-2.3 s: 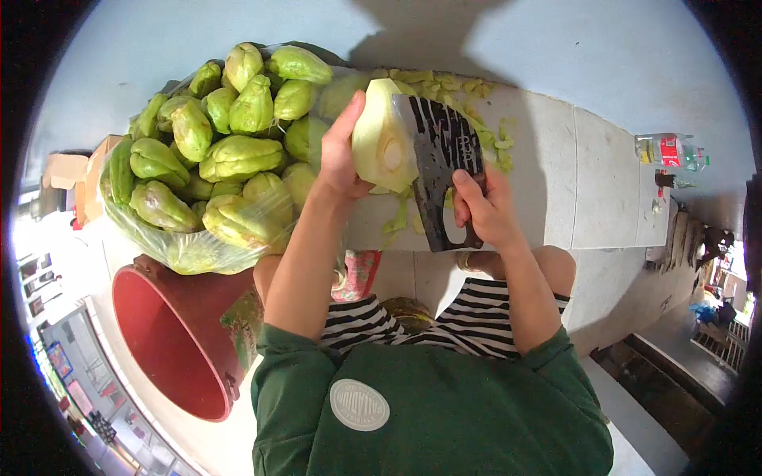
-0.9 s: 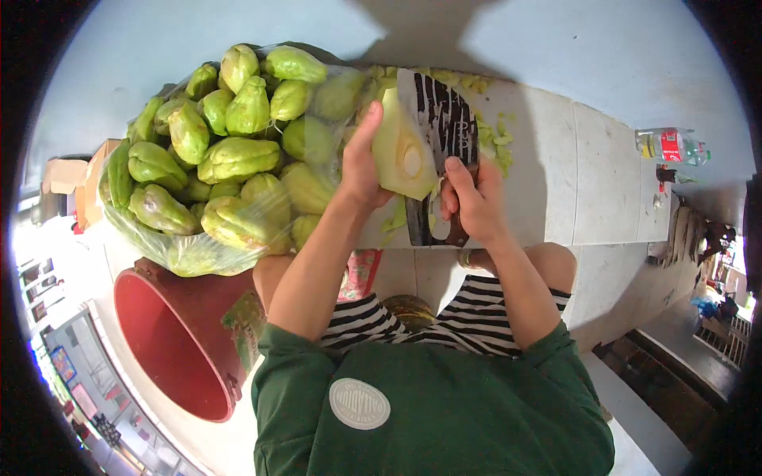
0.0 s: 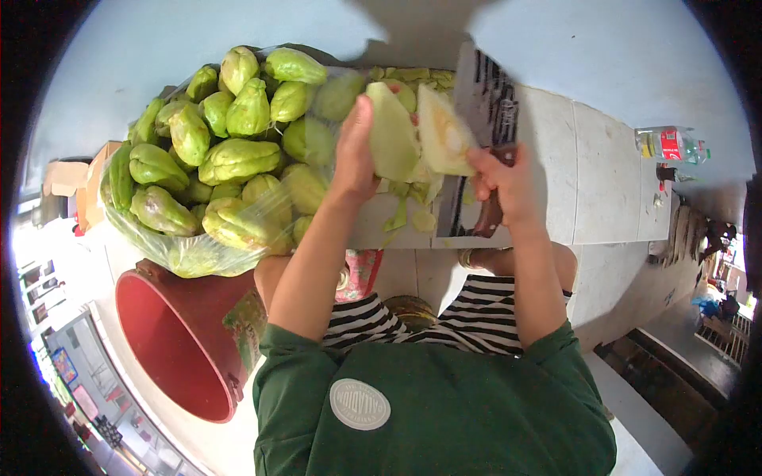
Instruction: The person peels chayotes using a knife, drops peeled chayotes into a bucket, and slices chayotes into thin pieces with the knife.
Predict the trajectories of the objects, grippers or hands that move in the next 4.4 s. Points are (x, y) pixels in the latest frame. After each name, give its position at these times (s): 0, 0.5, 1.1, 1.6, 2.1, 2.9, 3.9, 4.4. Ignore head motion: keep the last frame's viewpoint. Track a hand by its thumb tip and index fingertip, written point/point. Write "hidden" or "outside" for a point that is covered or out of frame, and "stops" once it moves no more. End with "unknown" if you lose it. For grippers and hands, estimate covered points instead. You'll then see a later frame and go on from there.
black cleaver with wooden handle: (483, 133) (514, 118) (467, 115) (452, 124) (443, 131) (422, 160) (425, 146) (473, 135)
peeled chayote half: (391, 133) (346, 119) (352, 123) (313, 120) (310, 114) (384, 118) (375, 120) (373, 129)
pale chayote core slice: (444, 133) (427, 124) stops
left hand: (368, 98)/(395, 90) (289, 91)/(350, 67) (315, 97)/(367, 82) (265, 98)/(315, 74) (292, 95)/(325, 70) (370, 107)/(391, 104) (362, 105)/(379, 100) (350, 105)/(378, 83)
right hand: (465, 155)/(480, 160) (498, 125)/(514, 133) (466, 148)/(478, 147) (459, 155)/(475, 157) (451, 160)/(466, 160) (445, 191)/(452, 169) (445, 180)/(453, 168) (476, 170)/(487, 166)

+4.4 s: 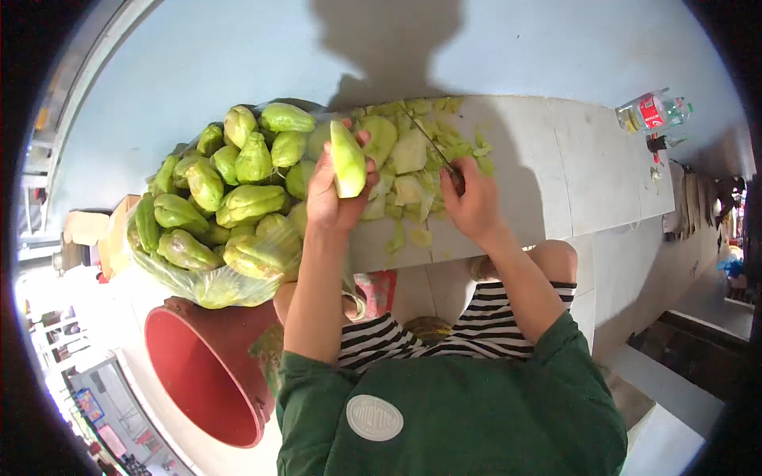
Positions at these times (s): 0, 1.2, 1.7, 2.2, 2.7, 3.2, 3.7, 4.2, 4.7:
black cleaver with wooden handle: (436, 150) (462, 182) (491, 189) (520, 185) (519, 179) (509, 176) (510, 179) (490, 193) (432, 223)
peeled chayote half: (348, 161) (314, 292) (211, 300) (223, 381) hidden hidden hidden hidden hidden
peeled chayote half: (379, 137) (379, 137) (379, 137) (379, 137) (379, 137) (382, 132) (387, 141) (365, 178) (357, 174)
left hand: (325, 145)/(347, 123) (297, 283)/(352, 286) (216, 308)/(224, 296) (225, 386)/(225, 385) (218, 318)/(207, 314) (393, 150)/(365, 117) (399, 160)/(376, 124) (328, 179)/(356, 162) (326, 177)/(358, 157)
right hand: (444, 179)/(453, 174) (473, 196)/(485, 198) (498, 216)/(508, 217) (524, 213)/(535, 217) (525, 206)/(531, 204) (519, 197)/(524, 196) (520, 201)/(526, 199) (500, 215)/(509, 214) (449, 230)/(453, 239)

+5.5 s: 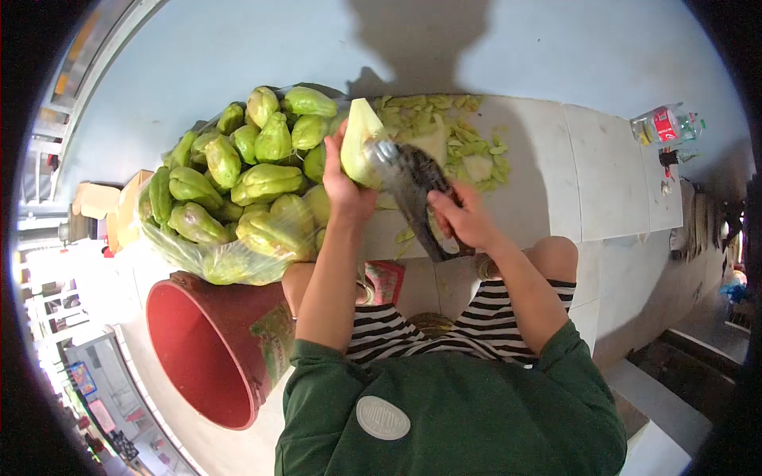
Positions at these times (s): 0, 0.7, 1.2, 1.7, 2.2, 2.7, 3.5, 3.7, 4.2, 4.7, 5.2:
black cleaver with wooden handle: (423, 194) (426, 180) (423, 175) (430, 166) (431, 165) (430, 164) (429, 164) (429, 165) (428, 166) (460, 160) (368, 189)
peeled chayote half: (364, 145) (355, 148) (360, 152) (380, 159) (382, 159) (386, 161) (391, 159) (391, 160) (394, 163) (386, 168) (340, 152)
left hand: (319, 138)/(353, 116) (311, 137)/(353, 115) (321, 140)/(355, 123) (348, 140)/(376, 132) (348, 141)/(376, 132) (357, 140)/(385, 133) (354, 141)/(383, 135) (362, 141)/(389, 138) (362, 142)/(390, 137) (354, 137)/(393, 135) (298, 159)/(322, 132)
right hand: (432, 194)/(438, 209) (439, 183)/(450, 202) (435, 177)/(445, 197) (439, 165)/(446, 189) (440, 164)/(447, 187) (440, 162)/(450, 194) (435, 164)/(440, 190) (434, 165)/(442, 192) (434, 166)/(438, 193) (466, 154)/(477, 172) (403, 221)/(404, 204)

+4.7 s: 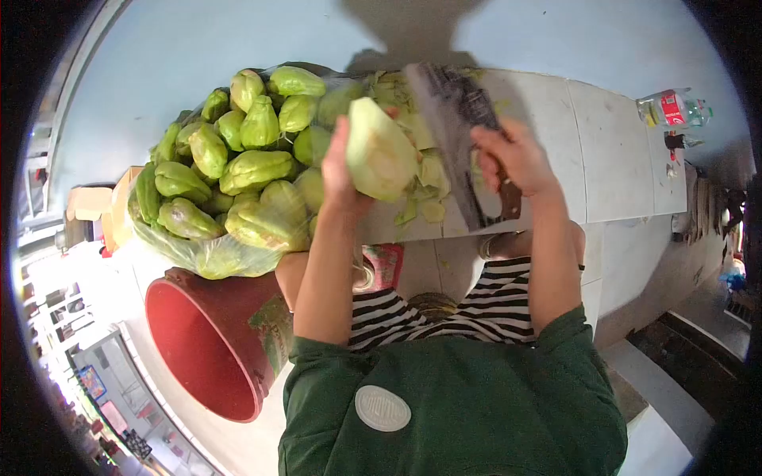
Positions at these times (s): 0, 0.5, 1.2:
black cleaver with wooden handle: (462, 140) (361, 174) (358, 183)
peeled chayote half: (380, 150) (330, 134) (331, 136)
left hand: (343, 118)/(387, 113) (284, 145)/(309, 113) (285, 144)/(306, 114)
right hand: (469, 134)/(481, 154) (401, 208)/(401, 190) (395, 216)/(400, 201)

